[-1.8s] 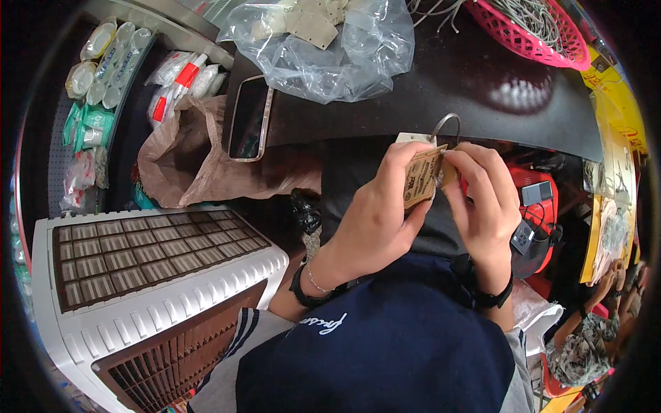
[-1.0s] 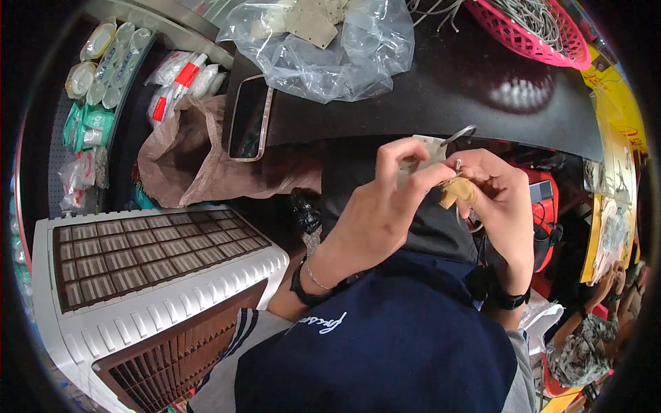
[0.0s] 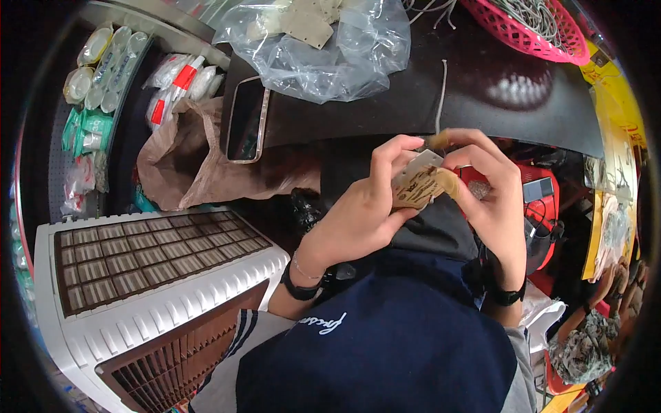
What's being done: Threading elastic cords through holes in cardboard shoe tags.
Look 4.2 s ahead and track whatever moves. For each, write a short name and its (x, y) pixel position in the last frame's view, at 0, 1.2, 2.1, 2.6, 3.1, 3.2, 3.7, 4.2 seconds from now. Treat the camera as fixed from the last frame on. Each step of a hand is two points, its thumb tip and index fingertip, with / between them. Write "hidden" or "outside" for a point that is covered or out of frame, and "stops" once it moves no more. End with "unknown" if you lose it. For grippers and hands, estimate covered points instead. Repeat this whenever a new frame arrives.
stacked brown and beige shoe tags: (418, 184) (423, 185) (397, 152) (400, 151) (403, 159) (406, 159) (408, 162) (414, 162)
grey elastic cord: (441, 103) (391, 113) (428, 142) (430, 142) (430, 146) (433, 146) (439, 145) (445, 146)
left hand: (413, 214)/(411, 142) (418, 207)/(416, 163) (415, 196)/(406, 145) (415, 194)/(404, 144) (412, 202)/(402, 152) (414, 203)/(404, 153) (418, 203)/(410, 157) (421, 207)/(415, 154)
right hand: (446, 180)/(451, 164) (445, 159)/(451, 158) (437, 191)/(446, 169) (437, 192)/(442, 173) (451, 174)/(451, 150) (452, 176)/(450, 152) (457, 172)/(464, 146) (447, 182)/(461, 158)

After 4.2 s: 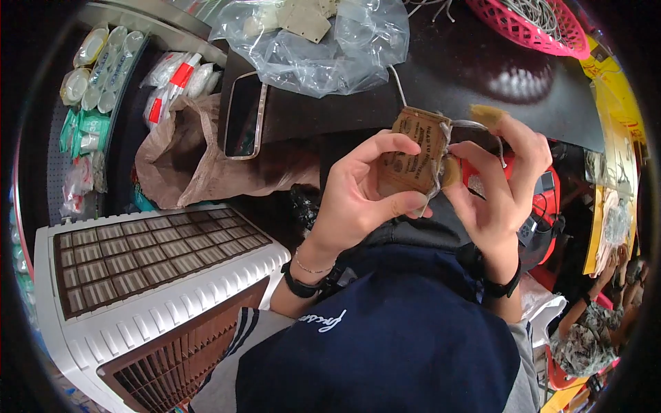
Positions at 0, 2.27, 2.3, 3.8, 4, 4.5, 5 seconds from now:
stacked brown and beige shoe tags: (415, 155) (407, 165) (409, 167) hidden hidden (412, 214) (415, 237)
grey elastic cord: (447, 139) (440, 138) (437, 134) (467, 166) (469, 159) (466, 154) (416, 163)
left hand: (424, 201)/(417, 147) (403, 213)/(398, 169) (410, 210)/(406, 174) (426, 218)/(433, 205) (428, 216)/(438, 201) (424, 219)/(444, 201) (404, 198)/(408, 187)
right hand: (449, 175)/(463, 151) (438, 162)/(431, 149) (441, 158)/(432, 146) (512, 109)/(487, 115) (515, 103)/(486, 94) (508, 111)/(490, 88) (466, 162)/(467, 152)

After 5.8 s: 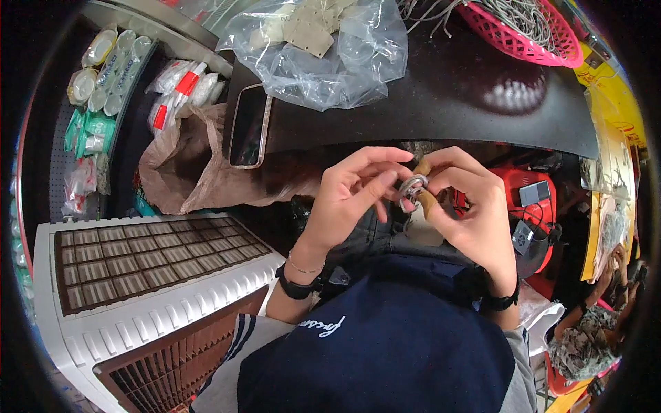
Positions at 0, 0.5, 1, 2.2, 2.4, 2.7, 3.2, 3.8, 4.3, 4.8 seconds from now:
stacked brown and beige shoe tags: (421, 227) (414, 216) hidden hidden hidden hidden (606, 133) hidden hidden hidden
grey elastic cord: (411, 187) (401, 191) (391, 202) (372, 157) (371, 152) (381, 143) (626, 145) hidden hidden hidden
left hand: (397, 183)/(407, 159) (398, 193)/(391, 152) (386, 166)/(359, 132) (336, 105)/(293, 83) (331, 105)/(285, 84) (347, 91)/(310, 83) (333, 98)/(327, 98) (327, 96)/(332, 99) (337, 99)/(341, 98) (345, 93)/(349, 95)
right hand: (429, 200)/(435, 194) (420, 200)/(417, 184) (406, 225)/(405, 206) (395, 210)/(415, 188) (403, 207)/(414, 191) (412, 200)/(417, 184) (626, 151)/(626, 146) (614, 147)/(615, 141) (555, 23)/(546, 11) (548, 20)/(537, 12)

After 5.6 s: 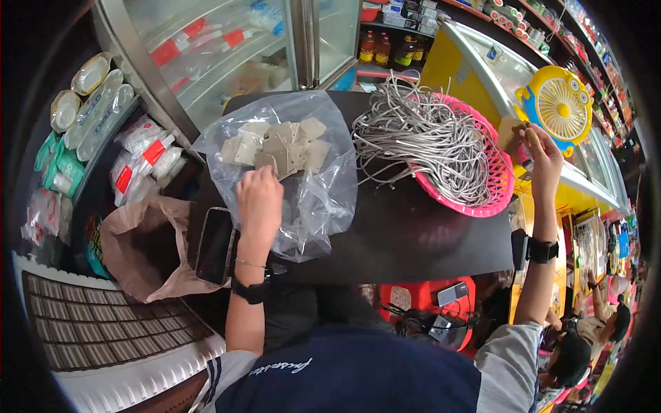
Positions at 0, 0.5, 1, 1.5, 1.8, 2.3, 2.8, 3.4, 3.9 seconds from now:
brown printed cardboard tag: (511, 136) (415, 248) (376, 258) (371, 254) (366, 252) stops
plain beige cardboard tag: (268, 165) (362, 248) (342, 259) (336, 258) (334, 250) hidden hidden hidden hidden
left hand: (277, 182)/(268, 169) (363, 269)/(359, 238) (367, 282)/(364, 232) (370, 293)/(362, 228) (367, 293)/(351, 216) (372, 296)/(358, 221) (371, 298)/(357, 224) (371, 291)/(352, 204) (372, 297)/(355, 206)
right hand: (530, 134)/(527, 125) (444, 260)/(458, 244) (407, 256)/(402, 242) (389, 284)/(383, 252) (385, 283)/(379, 251) (384, 285)/(375, 251) stops

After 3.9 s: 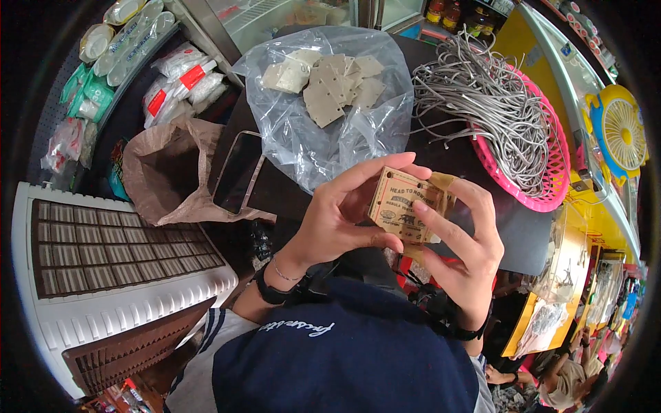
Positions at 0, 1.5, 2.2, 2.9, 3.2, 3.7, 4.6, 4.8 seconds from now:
brown printed cardboard tag: (405, 206) (398, 178) (393, 181) (381, 176) (381, 175) (384, 178) (391, 175) (390, 173)
plain beige cardboard tag: hidden (416, 208) (409, 217) (400, 215) (407, 214) (411, 220) hidden hidden
grey elastic cord: hidden hidden hidden (477, 173) (480, 170) (485, 177) (455, 170) (453, 167)
left hand: (403, 266)/(409, 151) (398, 197)/(375, 144) (396, 197)/(398, 169) (395, 201)/(397, 169) (401, 206)/(396, 171) (406, 212)/(400, 176) (408, 216)/(396, 180) (410, 214)/(394, 183)
right hand: (420, 252)/(418, 207) (461, 206)/(482, 168) (584, 178)/(584, 184) (430, 208)/(435, 189) (430, 210)/(426, 195) (425, 220)/(426, 202) (428, 214)/(429, 200) (432, 215)/(437, 197)

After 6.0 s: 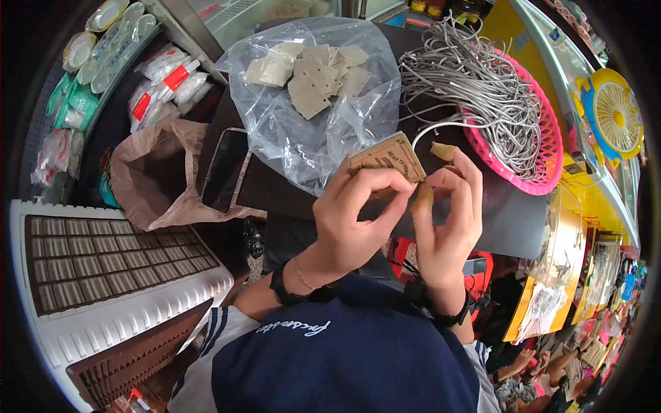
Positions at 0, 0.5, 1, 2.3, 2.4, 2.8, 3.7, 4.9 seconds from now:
brown printed cardboard tag: (386, 163) (358, 138) (359, 154) (253, 162) (261, 166) (305, 190) (196, 203) (191, 200)
grey elastic cord: (439, 125) (420, 133) (404, 151) (379, 224) (387, 221) (354, 234) (304, 260) (300, 258)
left hand: (404, 190)/(399, 180) (379, 164)/(366, 150) (374, 174)/(369, 167) (300, 196)/(281, 176) (306, 198)/(289, 178) (328, 227)/(335, 210) (215, 194)/(201, 179) (202, 193)/(191, 180)
right hand: (422, 190)/(433, 178) (402, 249)/(405, 236) (379, 262)/(379, 255) (471, 165)/(475, 160) (443, 190)/(453, 174) (363, 247)/(354, 244) (373, 305)/(373, 317) (381, 305)/(375, 313)

